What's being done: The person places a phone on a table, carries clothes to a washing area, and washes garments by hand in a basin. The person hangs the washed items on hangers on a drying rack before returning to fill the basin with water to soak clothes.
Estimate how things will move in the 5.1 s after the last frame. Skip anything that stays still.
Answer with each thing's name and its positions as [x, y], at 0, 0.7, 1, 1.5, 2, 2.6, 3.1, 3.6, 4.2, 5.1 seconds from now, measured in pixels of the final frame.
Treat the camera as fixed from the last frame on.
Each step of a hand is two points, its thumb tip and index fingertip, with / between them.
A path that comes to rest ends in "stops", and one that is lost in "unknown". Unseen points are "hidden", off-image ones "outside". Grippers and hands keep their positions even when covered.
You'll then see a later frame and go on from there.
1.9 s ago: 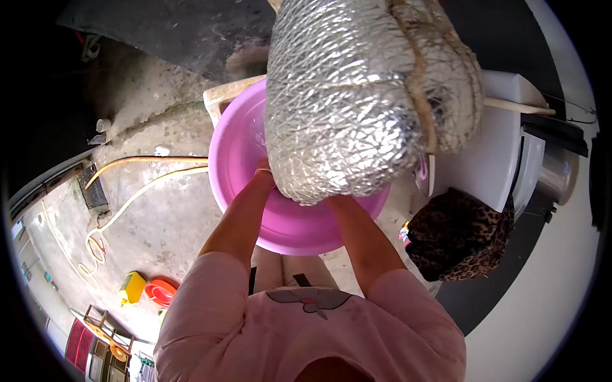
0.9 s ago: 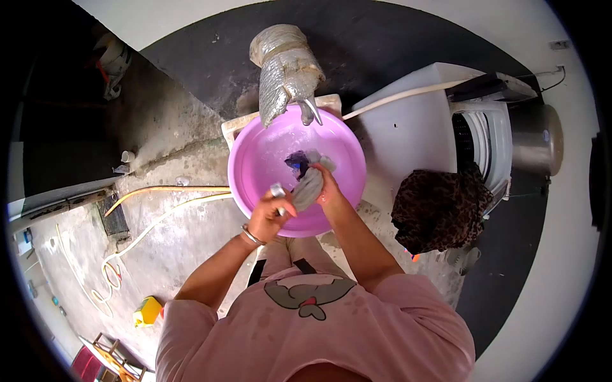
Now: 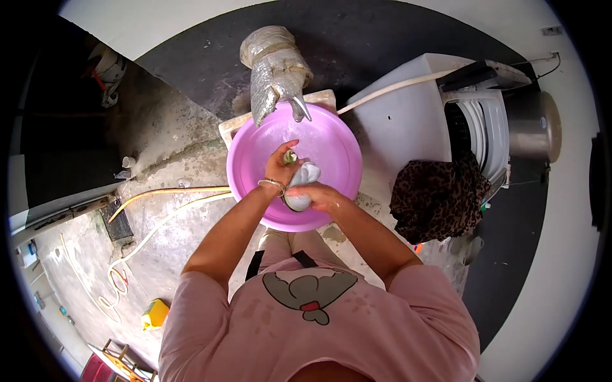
blue and grey cloth: [282, 166] [279, 165] [286, 146] [281, 138] [293, 163] [295, 168] [285, 176] [289, 168] [282, 170] [296, 197]
green and white patterned cloth: [302, 181] [303, 183] [303, 190] [309, 188] [317, 186] [304, 200] [300, 190] [306, 164] [312, 179] hidden
left hand: [304, 162]/[300, 142] [261, 148]/[299, 140] [300, 151]/[303, 153] [295, 152]/[286, 150] [272, 140]/[304, 133] [314, 161]/[306, 158] [290, 152]/[284, 155] [304, 158]/[292, 163] [276, 134]/[284, 152] [329, 193]/[319, 197]
right hand: [290, 190]/[284, 184] [303, 173]/[287, 164] [292, 176]/[286, 176] [282, 183]/[299, 167] [311, 160]/[294, 165] [283, 187]/[285, 181] [290, 178]/[287, 169] [318, 144]/[290, 146] [299, 175]/[308, 160] [286, 236]/[285, 228]

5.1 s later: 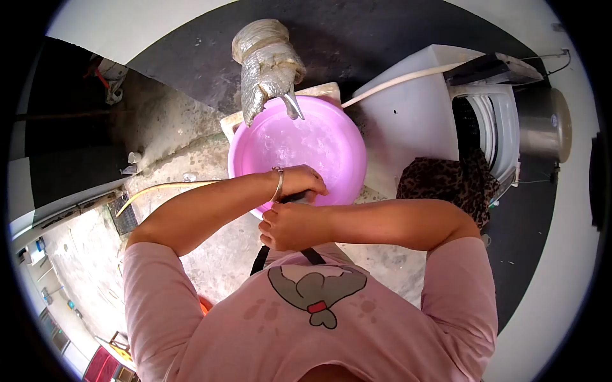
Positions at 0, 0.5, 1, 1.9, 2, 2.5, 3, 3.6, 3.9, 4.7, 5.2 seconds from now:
blue and grey cloth: [292, 198] hidden hidden [165, 300] [153, 314] [120, 340] [93, 333] [89, 337] [90, 341] [79, 328] [89, 345]
green and white patterned cloth: hidden hidden hidden [163, 293] [139, 305] [109, 331] [79, 318] [77, 320] [78, 327] [69, 318] [74, 326]
left hand: [326, 193]/[317, 197] [317, 198]/[310, 200] [315, 197]/[310, 200] [155, 280]/[164, 271] [138, 308]/[139, 295] [127, 349]/[123, 339] [99, 340]/[98, 340] [91, 344]/[89, 344] [92, 348]/[91, 348] [84, 334]/[83, 333] [91, 350]/[88, 346]
right hand: [280, 238]/[280, 230] [281, 232]/[278, 225] [278, 230]/[274, 226] [157, 308]/[149, 309] [137, 312]/[128, 305] [106, 331]/[107, 325] [81, 319]/[85, 323] [73, 319]/[78, 324] [76, 324]/[80, 330] [69, 318]/[71, 321] [74, 327]/[79, 331]

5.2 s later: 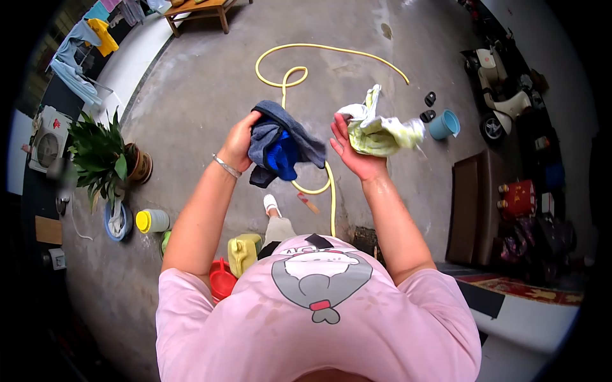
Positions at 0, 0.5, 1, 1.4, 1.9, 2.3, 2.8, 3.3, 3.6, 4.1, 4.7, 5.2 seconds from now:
blue and grey cloth: [281, 145] [221, 61] [216, 29] [213, 4] outside outside outside outside outside outside stops
green and white patterned cloth: [381, 129] [276, 52] [247, 26] outside outside outside outside outside outside outside outside [133, 0]
left hand: [259, 111]/[279, 115] [219, 44]/[227, 48] [204, 20]/[213, 17] outside/[200, 1] outside outside outside outside outside outside outside outside
right hand: [375, 123]/[349, 114] [278, 41]/[257, 39] [237, 18]/[232, 23] outside outside outside outside outside outside outside outside outside/[149, 3]

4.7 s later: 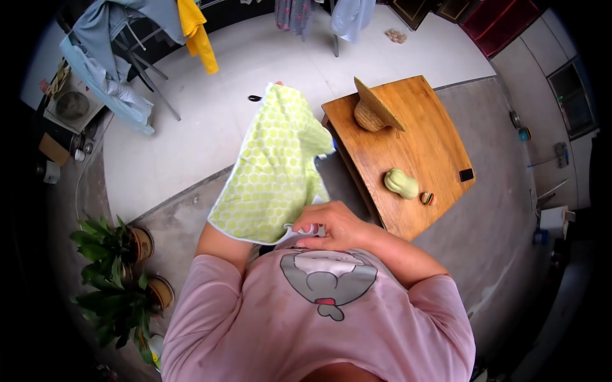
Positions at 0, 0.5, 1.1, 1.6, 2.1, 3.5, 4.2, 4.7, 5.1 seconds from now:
blue and grey cloth: [270, 141] [286, 74] [297, 13] [265, 5] outside outside outside outside [339, 2]
green and white patterned cloth: [273, 164] [251, 69] [254, 23] [291, 8] outside outside [376, 1] outside outside
left hand: [262, 112]/[284, 102] [238, 26]/[259, 17] outside outside outside outside outside outside outside/[356, 0]
right hand: [305, 242]/[302, 231] [305, 108]/[299, 116] [312, 45]/[309, 47] [335, 24]/[321, 30] outside outside [403, 11]/[395, 21] outside outside

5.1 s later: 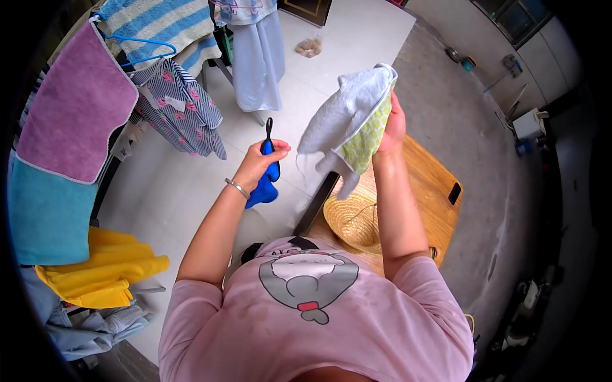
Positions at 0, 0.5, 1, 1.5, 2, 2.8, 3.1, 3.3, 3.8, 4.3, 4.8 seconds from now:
blue and grey cloth: [265, 180] [297, 181] [287, 143] [289, 170] [246, 127] [231, 74] [223, 56] [227, 58] [238, 77] [230, 72] [238, 71]
green and white patterned cloth: [352, 124] [361, 135] [319, 180] [301, 153] [270, 114] [246, 47] [240, 47] [242, 48] [252, 65] [242, 64] [250, 42]
left hand: [285, 153]/[286, 145] [295, 128]/[311, 135] [309, 113]/[316, 111] [296, 106]/[297, 104] [261, 78]/[265, 78] [225, 24]/[227, 26] [222, 12]/[222, 14] [225, 14]/[224, 16] [233, 31]/[233, 31] [234, 35]/[231, 31] [244, 28]/[245, 26]
right hand: [388, 89]/[373, 79] [392, 111]/[375, 97] [333, 199]/[326, 183] [334, 88]/[328, 94] [303, 48]/[302, 54] [246, 5]/[246, 8] [244, 5]/[242, 8] [241, 8]/[239, 11] [240, 25]/[240, 25] [238, 26]/[240, 26] outside/[247, 1]

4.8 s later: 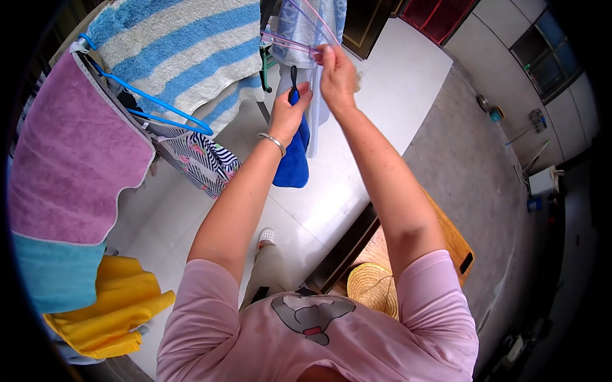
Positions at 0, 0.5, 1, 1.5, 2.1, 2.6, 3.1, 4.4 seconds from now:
blue and grey cloth: [294, 153] [288, 133] [265, 106] [251, 135] [261, 119] [254, 125] [253, 122] [252, 120]
green and white patterned cloth: [317, 119] [332, 128] [334, 113] [344, 120] [345, 110] [331, 118] [340, 122] [336, 124]
purple clothes hanger: [295, 31] [320, 20] [321, 23] [322, 23] [314, 24] [310, 24] stops
left hand: [311, 92]/[309, 85] [283, 56]/[287, 54] [257, 46]/[263, 50] [239, 56]/[237, 53] [248, 68]/[247, 66] [246, 70]/[243, 66] [248, 69]/[247, 67] [248, 56]/[248, 54]
right hand: [328, 49]/[320, 51] [370, 23]/[361, 32] [390, 10]/[378, 21] outside/[395, 13] outside/[394, 5] outside/[390, 10] [394, 3]/[384, 14] [391, 7]/[381, 18]

